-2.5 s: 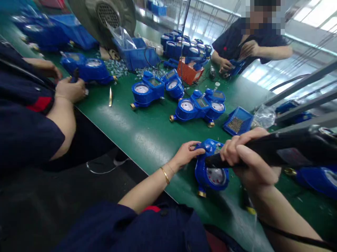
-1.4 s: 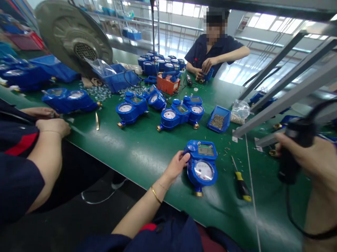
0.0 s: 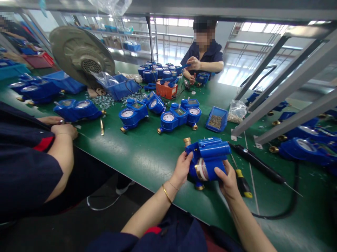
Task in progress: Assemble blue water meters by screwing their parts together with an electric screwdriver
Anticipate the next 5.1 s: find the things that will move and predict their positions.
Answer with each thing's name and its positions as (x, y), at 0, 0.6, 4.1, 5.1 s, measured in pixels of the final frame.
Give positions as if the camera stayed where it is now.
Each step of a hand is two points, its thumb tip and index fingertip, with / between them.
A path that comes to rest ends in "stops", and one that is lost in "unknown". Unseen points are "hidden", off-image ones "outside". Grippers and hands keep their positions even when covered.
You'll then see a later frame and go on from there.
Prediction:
black corded electric screwdriver: (259, 165) (259, 165) hidden (286, 186)
left hand: (195, 152)/(195, 152) (196, 150)/(192, 155) (211, 170)/(196, 153) (213, 171)/(196, 152)

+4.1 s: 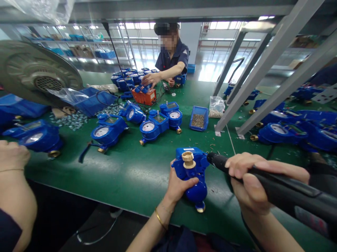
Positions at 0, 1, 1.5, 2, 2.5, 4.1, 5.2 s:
black corded electric screwdriver: hidden (266, 190) (263, 194) (259, 197) (256, 200) (252, 194) (199, 170)
left hand: (198, 179)/(182, 161) (201, 180)/(182, 160) (198, 177)/(181, 161) (194, 174)/(183, 160) (194, 172)/(182, 159) (194, 173)/(182, 161) (202, 177)/(179, 163)

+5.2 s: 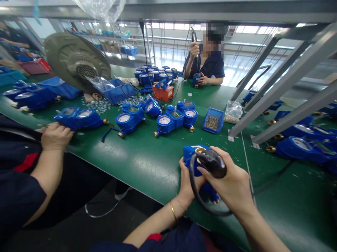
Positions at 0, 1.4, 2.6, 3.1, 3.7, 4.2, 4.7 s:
blue water meter: (199, 172) (206, 169) (207, 171) (207, 172) (206, 172) (208, 175) (210, 176)
black corded electric screwdriver: (212, 163) (236, 160) hidden hidden (262, 185) (261, 186) (265, 185)
left hand: (211, 174)/(189, 158) (192, 156)/(200, 163) (207, 170)/(197, 157) (208, 171)/(195, 157) (207, 170)/(194, 158) (210, 175)/(196, 162) (214, 178)/(199, 164)
right hand: (204, 166)/(213, 149) (215, 158)/(227, 151) unknown

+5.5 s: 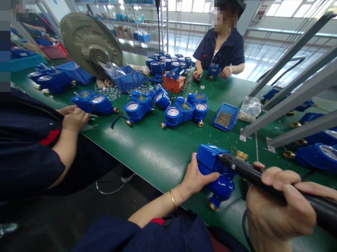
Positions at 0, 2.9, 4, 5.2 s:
black corded electric screwdriver: (282, 189) (278, 211) (271, 194) (268, 196)
left hand: (220, 176)/(204, 159) (213, 176)/(204, 155) (217, 177)/(204, 155) (214, 176)/(203, 155)
right hand: (276, 188)/(306, 193) (255, 196)/(276, 194) (259, 186)/(285, 185) (251, 187)/(285, 186)

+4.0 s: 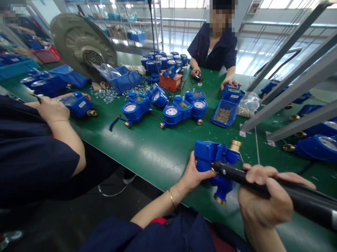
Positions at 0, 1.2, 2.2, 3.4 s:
right hand: (261, 181)/(287, 179) (253, 182)/(287, 181) (258, 181)/(280, 180) (259, 182)/(274, 175)

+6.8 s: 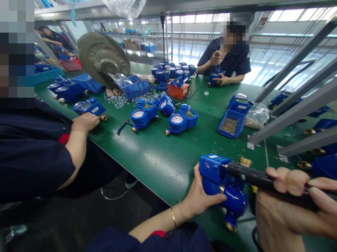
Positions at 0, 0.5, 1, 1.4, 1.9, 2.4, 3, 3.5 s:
blue water meter: (223, 185) (224, 187) (219, 182) (219, 180) (221, 174) (224, 174) (219, 172) (214, 175)
black corded electric screwdriver: (284, 188) (302, 197) outside (319, 207) (317, 203) stops
left hand: (227, 201)/(202, 161) (228, 202)/(204, 163) (222, 189)/(200, 161) (223, 187)/(200, 160) (219, 190)/(203, 157) (212, 164)/(211, 156) (219, 173)/(207, 165) (214, 172)/(208, 146)
right hand: (310, 200)/(319, 193) (330, 207)/(334, 206) outside (273, 174)/(291, 173) (230, 183)/(230, 173) (234, 170)/(220, 165) (240, 167)/(240, 163) (220, 173)/(227, 153)

